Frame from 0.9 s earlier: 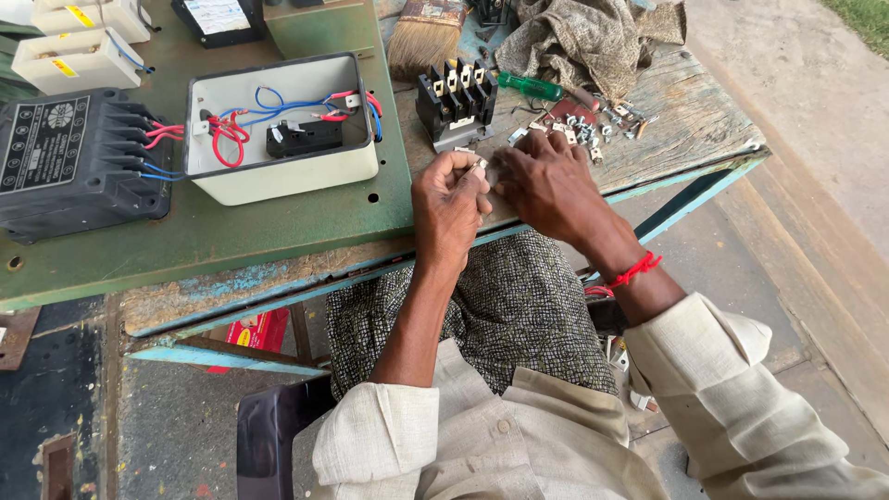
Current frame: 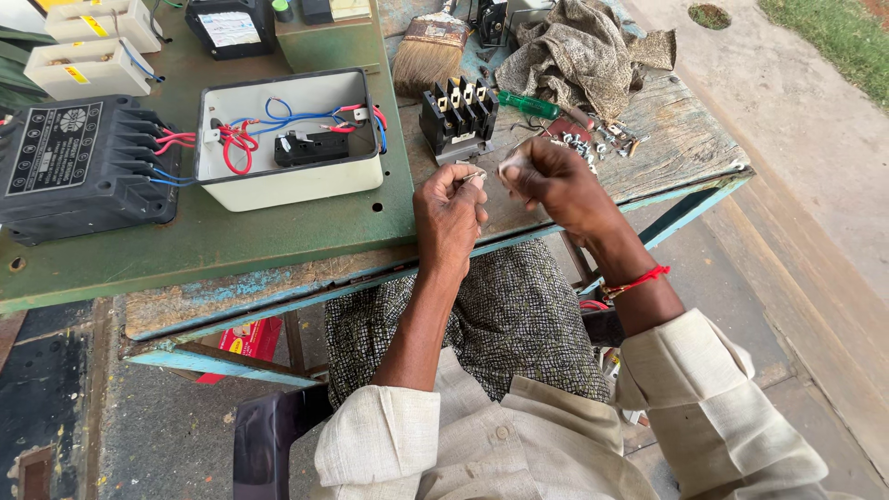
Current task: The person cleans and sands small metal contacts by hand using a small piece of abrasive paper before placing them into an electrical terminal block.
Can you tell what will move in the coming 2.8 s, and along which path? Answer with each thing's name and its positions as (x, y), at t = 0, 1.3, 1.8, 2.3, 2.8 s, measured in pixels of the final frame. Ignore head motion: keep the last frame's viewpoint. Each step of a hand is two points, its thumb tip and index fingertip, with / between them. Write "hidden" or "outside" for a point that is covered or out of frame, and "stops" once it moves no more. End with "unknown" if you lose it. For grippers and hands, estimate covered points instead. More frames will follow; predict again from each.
small piece of abrasive paper: (513, 164) (505, 169) (506, 174) (527, 177) (519, 188)
right hand: (505, 171)/(506, 175) (504, 170)/(509, 163) (504, 175)/(502, 177) (515, 184)/(517, 176) (506, 191)/(503, 181)

